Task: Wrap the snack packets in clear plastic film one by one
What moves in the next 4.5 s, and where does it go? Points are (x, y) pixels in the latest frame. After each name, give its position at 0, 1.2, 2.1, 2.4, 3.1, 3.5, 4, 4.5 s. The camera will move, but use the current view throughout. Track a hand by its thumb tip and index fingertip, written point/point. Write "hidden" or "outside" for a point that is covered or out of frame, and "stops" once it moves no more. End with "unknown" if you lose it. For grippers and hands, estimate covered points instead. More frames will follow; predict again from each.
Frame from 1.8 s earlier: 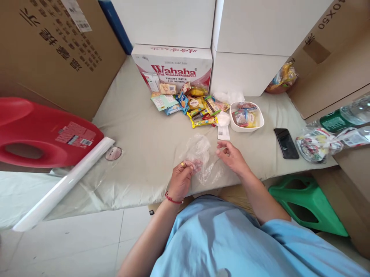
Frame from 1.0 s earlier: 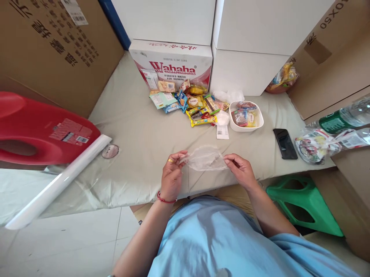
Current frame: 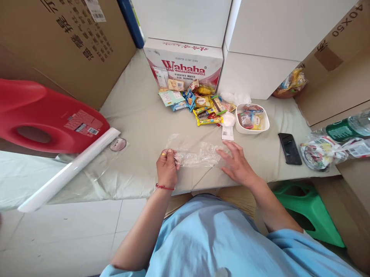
clear plastic film sheet: (197, 155) (204, 151) (198, 154) (198, 151) (199, 145) (197, 145) (192, 155) (203, 168)
left hand: (172, 148)/(175, 154) (179, 158)/(170, 153) (174, 150)/(177, 161) (166, 159)/(162, 158) (170, 147)/(168, 146) (177, 153)/(187, 150) (167, 162)/(169, 161) (184, 158)/(190, 157)
right hand: (222, 163)/(216, 150) (235, 153)/(236, 156) (204, 140)/(203, 143) (211, 131)/(210, 136) (222, 128)/(221, 127) (205, 141)/(207, 136) (216, 163)/(210, 166) (231, 169)/(223, 173)

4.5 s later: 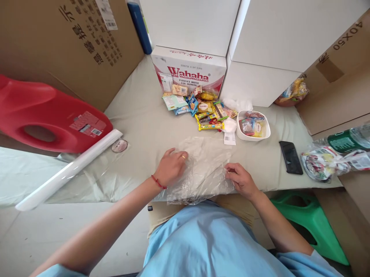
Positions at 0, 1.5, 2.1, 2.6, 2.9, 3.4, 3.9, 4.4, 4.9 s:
clear plastic film sheet: (202, 173) (203, 176) (200, 177) (197, 168) (195, 156) (192, 151) (194, 152) (185, 158) (195, 158)
yellow cake snack packet: (204, 107) (198, 164) (195, 159) (198, 159) (198, 159) (198, 159) (200, 157) (194, 158) (196, 158)
left hand: (185, 162)/(191, 161) (184, 163)/(188, 151) (183, 162)/(187, 151) (176, 193)/(179, 185) (172, 163)/(174, 164) (157, 158)/(160, 150) (194, 166)/(200, 158) (164, 159)/(169, 156) (190, 160)/(190, 158)
right hand: (231, 176)/(223, 180) (203, 154)/(204, 154) (201, 164)/(195, 152) (222, 187)/(218, 183) (219, 162)/(216, 163) (217, 149)/(216, 145) (197, 140)/(198, 137) (200, 166)/(187, 163) (204, 170)/(195, 160)

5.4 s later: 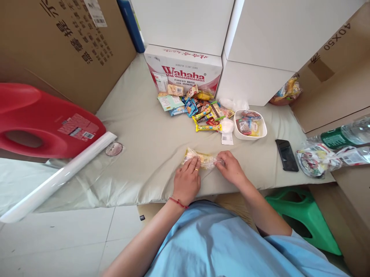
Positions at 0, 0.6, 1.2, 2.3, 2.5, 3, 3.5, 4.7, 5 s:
clear plastic film sheet: (201, 159) (187, 157) hidden (261, 125) stops
yellow cake snack packet: (200, 159) (187, 157) hidden (260, 125) stops
folded wad of plastic film: (227, 125) (227, 125) (227, 125) (229, 131) (209, 159) (185, 164) (211, 113) stops
clear plastic film sheet: hidden hidden hidden hidden hidden (212, 153) (222, 161) (206, 157) (210, 158)
left hand: (196, 174)/(201, 160) (178, 180)/(184, 173) (165, 181)/(170, 176) (167, 180)/(171, 177) (186, 167)/(191, 162) (182, 160)/(179, 164) (219, 121)/(214, 113) (188, 161)/(184, 159) (215, 157)/(212, 161)
right hand: (215, 162)/(215, 161) (184, 163)/(187, 157) unknown

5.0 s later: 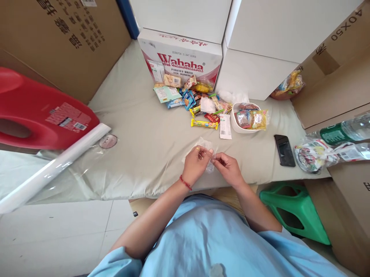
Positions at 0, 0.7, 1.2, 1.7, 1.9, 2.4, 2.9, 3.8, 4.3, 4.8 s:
clear plastic film sheet: (206, 152) (207, 150) (196, 152) (205, 153) (209, 153) (205, 158) (188, 165) (184, 156) (202, 148) (200, 149)
left hand: (211, 151)/(209, 155) (185, 149)/(181, 151) (163, 147)/(160, 141) (187, 144)/(202, 138) (197, 144)/(195, 146) (183, 140)/(179, 152) (177, 140)/(178, 154) (152, 156)/(151, 149) (177, 145)/(180, 149) (181, 155)/(183, 148)
right hand: (211, 160)/(212, 162) (229, 152)/(229, 155) (228, 153)/(230, 155) (223, 153)/(226, 155) (224, 152)/(227, 156) (232, 135)/(235, 138) (205, 162)/(197, 153) (217, 162)/(211, 155) (227, 155)/(222, 153) (227, 158)/(222, 163)

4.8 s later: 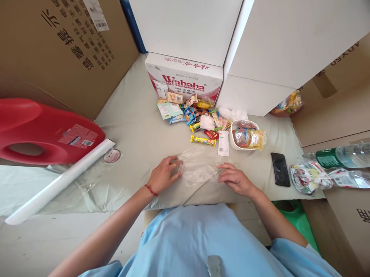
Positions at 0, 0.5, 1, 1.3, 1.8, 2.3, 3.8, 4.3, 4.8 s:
clear plastic film sheet: (198, 167) (206, 170) (203, 172) (199, 167) (197, 161) (199, 167) (192, 171) (191, 173) (187, 181)
blue biscuit packet: (190, 115) (190, 115) (190, 115) (190, 115) (190, 115) (190, 115) (190, 115) (190, 115) (187, 164)
left hand: (180, 171)/(182, 163) (186, 162)/(183, 171) (185, 167)/(185, 171) (180, 160)/(184, 165) (174, 157)/(172, 151) (177, 155)/(171, 154) (176, 163)/(177, 151) stops
right hand: (223, 180)/(218, 183) (226, 200)/(220, 206) (211, 166)/(213, 167) (200, 168)/(202, 169) (179, 182)/(179, 181) (181, 182)/(176, 177) (202, 137)/(201, 136) (194, 117)/(195, 115) (194, 167)/(189, 163)

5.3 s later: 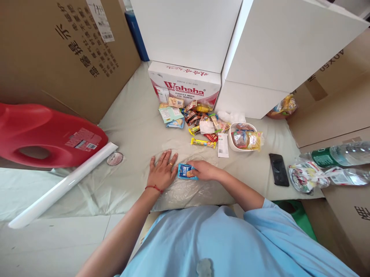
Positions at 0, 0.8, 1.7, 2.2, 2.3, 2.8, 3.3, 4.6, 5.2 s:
folded wad of plastic film: (207, 126) (210, 119) (206, 113) stops
long yellow snack bar: (203, 142) (203, 142) (208, 147) (209, 160) (209, 160) (209, 159) (238, 157) (188, 168) (180, 171)
left hand: (176, 166)/(178, 154) (177, 165)/(178, 154) (178, 165)/(179, 154) (180, 167)/(178, 154) (180, 166)/(178, 154) (179, 165)/(178, 153) (174, 161)/(174, 149) (166, 173)/(169, 162) (157, 179)/(160, 166)
right hand: (192, 172)/(186, 169) (211, 122)/(208, 120) (211, 148)/(212, 145) (217, 156)/(215, 153) (221, 157)/(218, 155) (216, 167)/(215, 160) (241, 167)/(241, 163) (196, 176)/(192, 162) (186, 179)/(183, 163)

